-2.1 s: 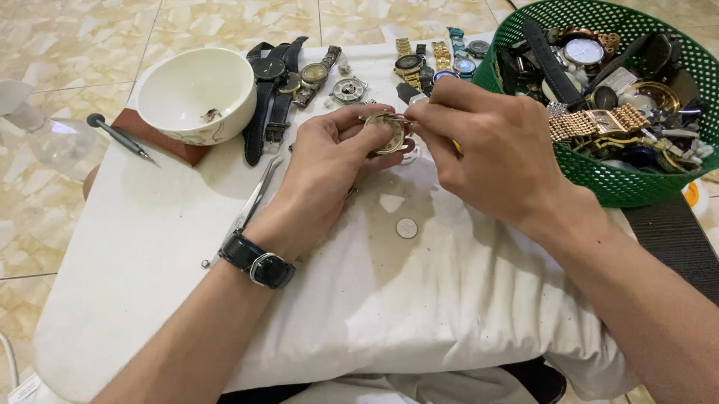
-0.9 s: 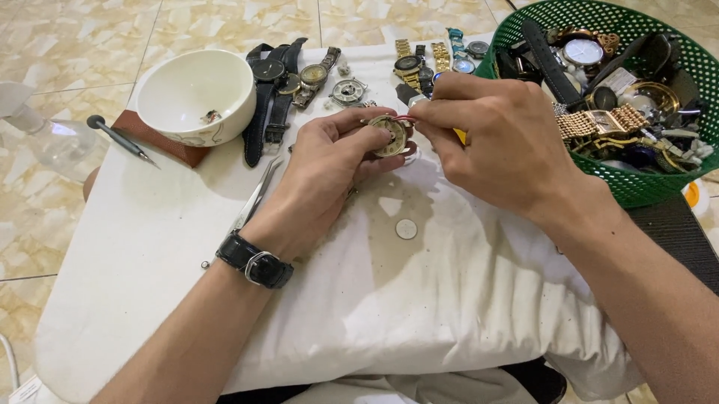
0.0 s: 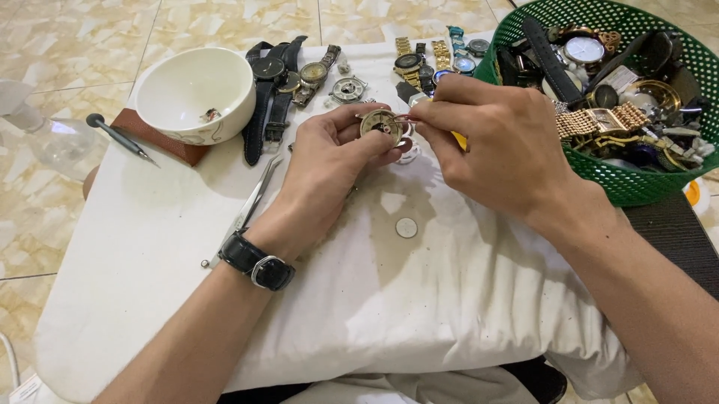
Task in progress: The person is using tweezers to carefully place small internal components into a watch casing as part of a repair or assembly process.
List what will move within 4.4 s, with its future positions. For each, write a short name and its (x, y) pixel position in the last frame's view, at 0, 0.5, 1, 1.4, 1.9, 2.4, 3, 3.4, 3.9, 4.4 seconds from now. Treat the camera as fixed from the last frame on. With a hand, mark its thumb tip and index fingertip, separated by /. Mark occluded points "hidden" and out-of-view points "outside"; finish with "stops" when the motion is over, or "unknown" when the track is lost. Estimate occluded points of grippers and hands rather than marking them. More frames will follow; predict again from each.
red tweezers: (409, 118) (409, 117) (413, 115) (439, 113) (427, 130) (425, 130) (417, 149) stops
left hand: (388, 138)/(392, 112) (385, 134)/(389, 107) (377, 129)/(386, 108) (378, 130)/(387, 107) (380, 130)/(391, 106) (379, 130)/(393, 106) (383, 130)/(399, 108) (385, 135)/(398, 112) (386, 135)/(399, 115) (377, 128)/(377, 105)
right hand: (420, 119)/(414, 117) (422, 119)/(414, 114) (424, 118)/(417, 110) (414, 124)/(400, 91) (381, 162)/(389, 98) (394, 159)/(390, 100) (395, 158)/(394, 103) (392, 163)/(391, 106) (392, 158)/(391, 104) (401, 161)/(402, 96)

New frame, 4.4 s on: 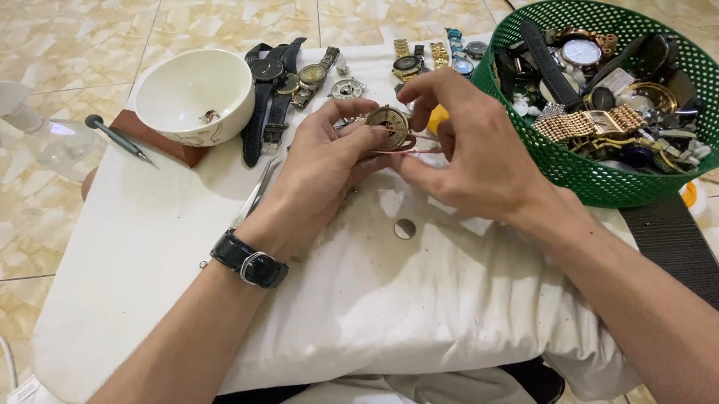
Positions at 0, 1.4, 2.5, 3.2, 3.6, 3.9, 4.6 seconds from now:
open round watch casing: (388, 129) (392, 127) (389, 130) (374, 183) stops
red tweezers: (416, 150) (439, 95) (435, 101) (434, 110) (433, 114) (373, 126) (298, 51)
left hand: (378, 130)/(378, 107) (386, 127)/(389, 105) (385, 138)/(396, 108) (374, 218)/(381, 157) (388, 202)/(377, 149) (373, 121)/(365, 105) (292, 74)/(302, 60)
right hand: (402, 163)/(403, 99) (415, 113)/(409, 103) (416, 117)/(420, 125) (413, 125)/(418, 129) (414, 131)/(415, 119) (381, 165)/(349, 88) (266, 230)/(239, 205)

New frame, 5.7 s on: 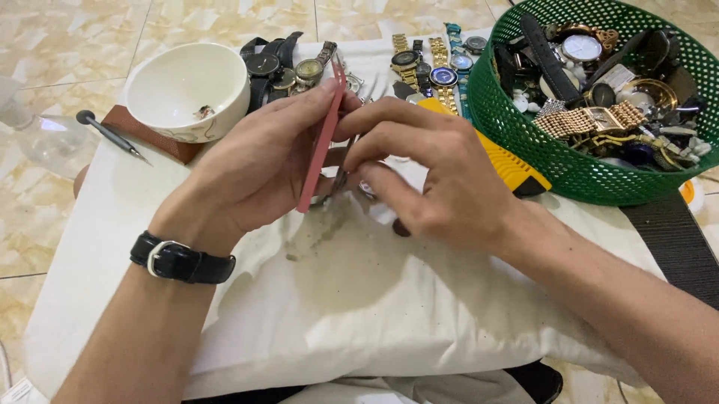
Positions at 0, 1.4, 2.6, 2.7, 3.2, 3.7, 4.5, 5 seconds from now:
red tweezers: (322, 137) (439, 172) (433, 176) (433, 175) (432, 175) hidden hidden hidden
silver metal tweezers: (342, 172) (363, 167) (362, 169) stops
left hand: (326, 83)/(362, 113) (361, 174)/(361, 163) (351, 177)/(361, 168) (351, 176)/(361, 168) (351, 178)/(361, 169) (346, 176)/(359, 171) stops
right hand: (369, 177)/(355, 179) (434, 181)/(425, 165) (422, 182)/(412, 167) (423, 181)/(413, 168) (422, 180)/(410, 169) stops

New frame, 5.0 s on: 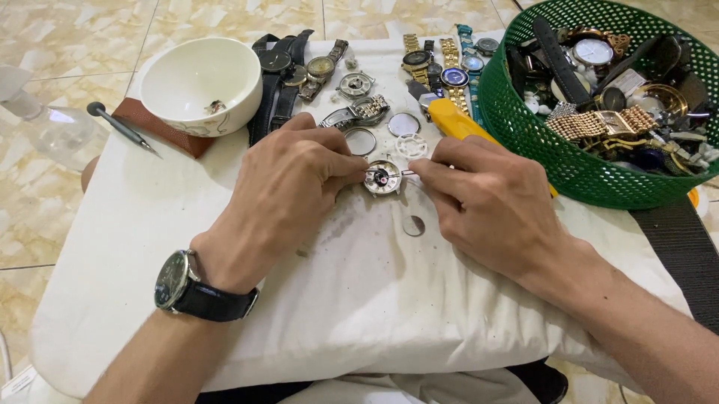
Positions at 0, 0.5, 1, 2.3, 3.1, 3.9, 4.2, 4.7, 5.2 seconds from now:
red tweezers: hidden (416, 176) (419, 175) (414, 171) hidden hidden (411, 174) (428, 160) (423, 142)
right hand: (430, 178)/(412, 168) (431, 177)/(414, 168) (432, 176)/(416, 168) (429, 175)/(407, 169) (426, 181)/(408, 171) (429, 187)/(410, 167) (428, 178)/(409, 172) (415, 176)/(405, 170) (406, 177)/(407, 179)

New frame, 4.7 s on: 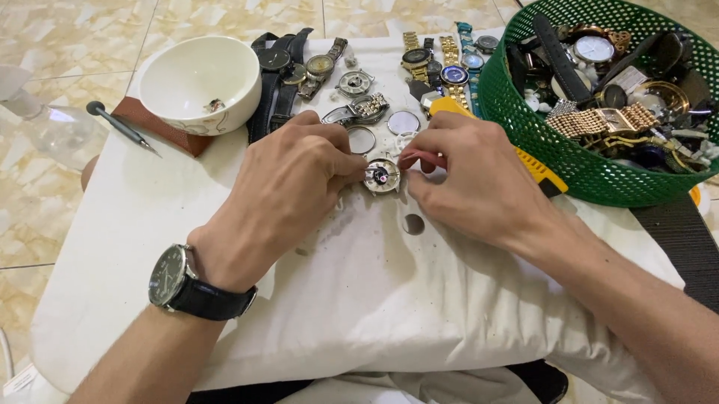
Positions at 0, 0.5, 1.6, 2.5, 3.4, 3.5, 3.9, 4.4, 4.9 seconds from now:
red tweezers: (427, 158) (422, 141) (434, 158) hidden hidden hidden hidden (492, 262) (483, 254)
right hand: (414, 175)/(403, 169) (405, 176)/(406, 177) (426, 163)/(415, 163) (415, 179)/(416, 183) (413, 180)/(421, 187) (412, 181)/(420, 187) (403, 185)/(407, 199) (406, 178)/(407, 198) (408, 179)/(411, 200)

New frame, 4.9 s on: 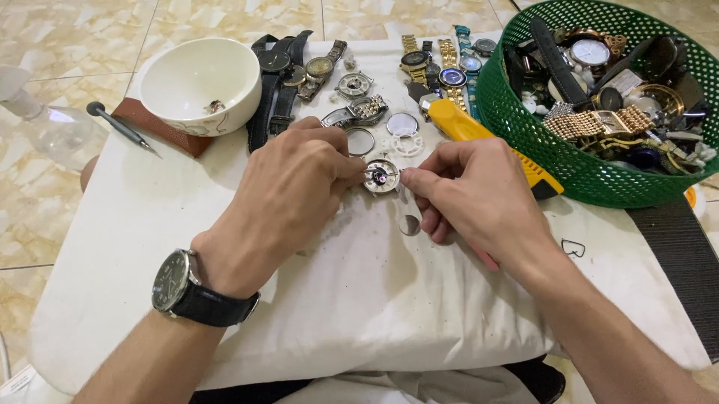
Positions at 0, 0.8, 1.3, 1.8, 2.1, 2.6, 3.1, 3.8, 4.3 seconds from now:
red tweezers: (483, 254) (468, 228) (468, 226) (466, 226) (465, 224) (466, 220) (467, 218) (471, 257) hidden
right hand: (409, 178)/(412, 200) (405, 174)/(405, 191) (411, 161)/(421, 186) (408, 166)/(420, 186) (409, 166)/(419, 188) (405, 166)/(417, 186) (405, 165)/(417, 188) (400, 175)/(408, 195) (399, 178)/(406, 194)

